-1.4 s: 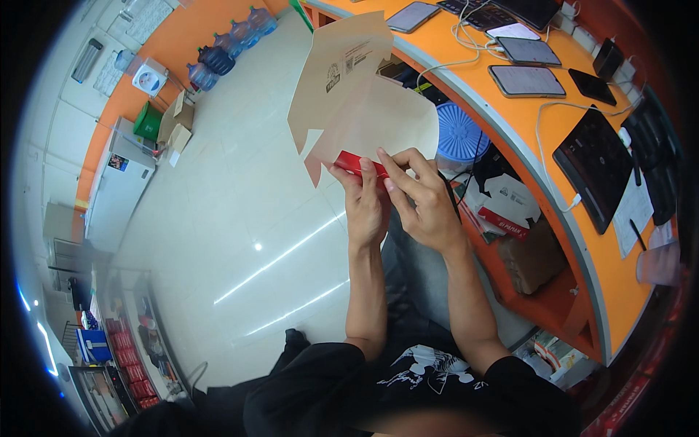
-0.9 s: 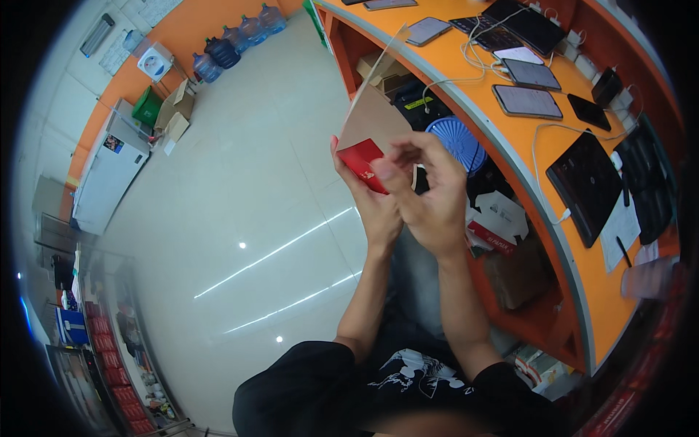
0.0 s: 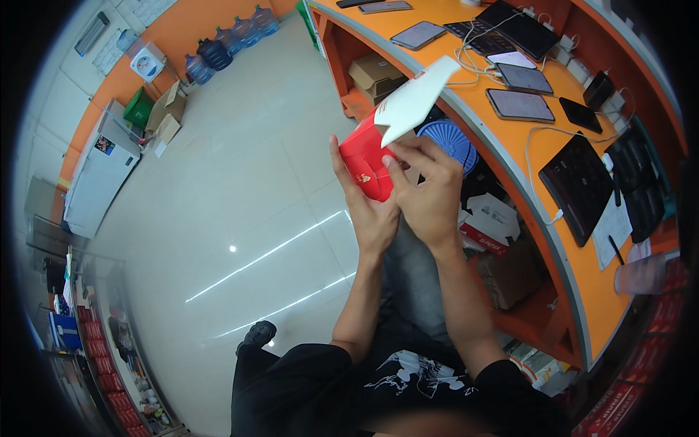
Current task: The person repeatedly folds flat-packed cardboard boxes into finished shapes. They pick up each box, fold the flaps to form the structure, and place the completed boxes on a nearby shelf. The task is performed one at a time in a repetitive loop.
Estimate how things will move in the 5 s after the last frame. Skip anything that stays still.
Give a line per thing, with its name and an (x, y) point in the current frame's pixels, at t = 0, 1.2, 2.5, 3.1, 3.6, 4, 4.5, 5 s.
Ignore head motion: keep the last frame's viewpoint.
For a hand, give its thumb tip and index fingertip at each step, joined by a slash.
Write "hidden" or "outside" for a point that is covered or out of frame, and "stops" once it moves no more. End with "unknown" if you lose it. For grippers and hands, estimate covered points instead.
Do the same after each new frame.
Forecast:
red and white cardboard food box: (388, 137) (411, 243) (406, 266) (412, 287) (416, 284) (414, 274) (408, 301) (412, 298)
left hand: (407, 171)/(331, 136) (356, 232)/(359, 204) (364, 215)/(371, 198) (378, 242)/(397, 238) (420, 248)/(412, 244) (392, 235)/(393, 223) (323, 317)/(373, 290) (378, 298)/(388, 272)
right hand: (390, 160)/(388, 141) (446, 198)/(450, 188) (449, 224)/(437, 206) (446, 259)/(423, 232) (436, 252)/(433, 238) (467, 244)/(463, 231) (467, 331)/(455, 310) (440, 309)/(454, 269)

